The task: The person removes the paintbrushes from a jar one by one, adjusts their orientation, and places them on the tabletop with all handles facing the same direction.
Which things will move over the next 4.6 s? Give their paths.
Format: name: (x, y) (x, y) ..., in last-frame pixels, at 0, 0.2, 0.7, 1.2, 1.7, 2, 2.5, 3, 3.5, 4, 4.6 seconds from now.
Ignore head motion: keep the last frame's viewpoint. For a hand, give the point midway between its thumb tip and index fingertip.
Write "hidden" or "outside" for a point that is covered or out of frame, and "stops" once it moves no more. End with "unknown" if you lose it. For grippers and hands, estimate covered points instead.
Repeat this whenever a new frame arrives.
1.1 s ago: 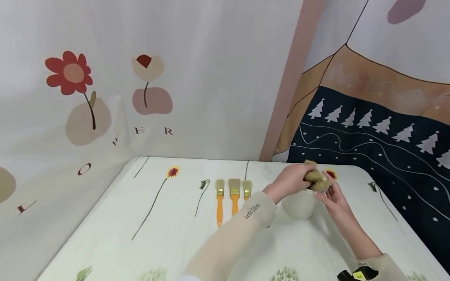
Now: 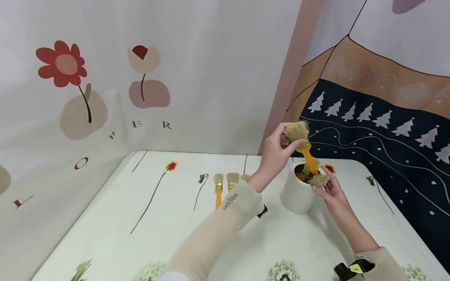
wide paintbrush with orange handle: (305, 148) (298, 145) (270, 148) (233, 155) (208, 170) (204, 177) (203, 183) (202, 187) stops
left hand: (295, 134) (287, 127) (261, 124) (222, 130) (200, 144) (195, 151) (194, 162) (194, 171) (190, 169) (190, 163) (196, 159)

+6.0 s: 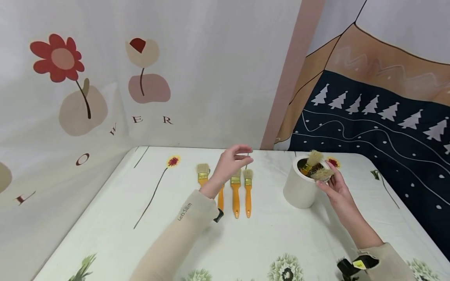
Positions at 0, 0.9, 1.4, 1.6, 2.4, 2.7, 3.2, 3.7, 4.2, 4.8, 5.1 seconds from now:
wide paintbrush with orange handle: (319, 175) (319, 175) (323, 174) (323, 174) (320, 172) (321, 166) (289, 145) (221, 141) (189, 157) (187, 176) (189, 182)
left hand: (246, 154) (307, 167) (319, 170) (319, 171) (316, 170) (313, 157) (272, 132) (204, 125) (169, 136) (172, 154) (176, 161)

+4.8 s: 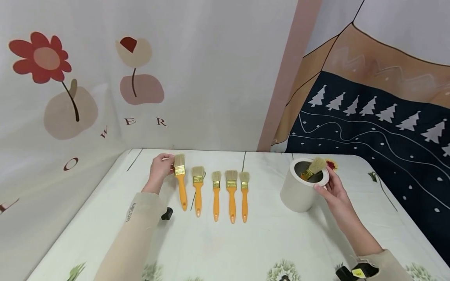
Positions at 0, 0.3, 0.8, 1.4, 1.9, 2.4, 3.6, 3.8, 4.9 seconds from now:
wide paintbrush with orange handle: (181, 180) (183, 186) (183, 190) stops
narrow paintbrush with orange handle: (309, 173) (309, 173) (309, 173) (309, 173) (309, 173) (309, 173) (319, 176) (315, 169) (207, 136)
left hand: (166, 157) (171, 164) (168, 162) (184, 144) (251, 144) (308, 155) (310, 158) (303, 150) (183, 113)

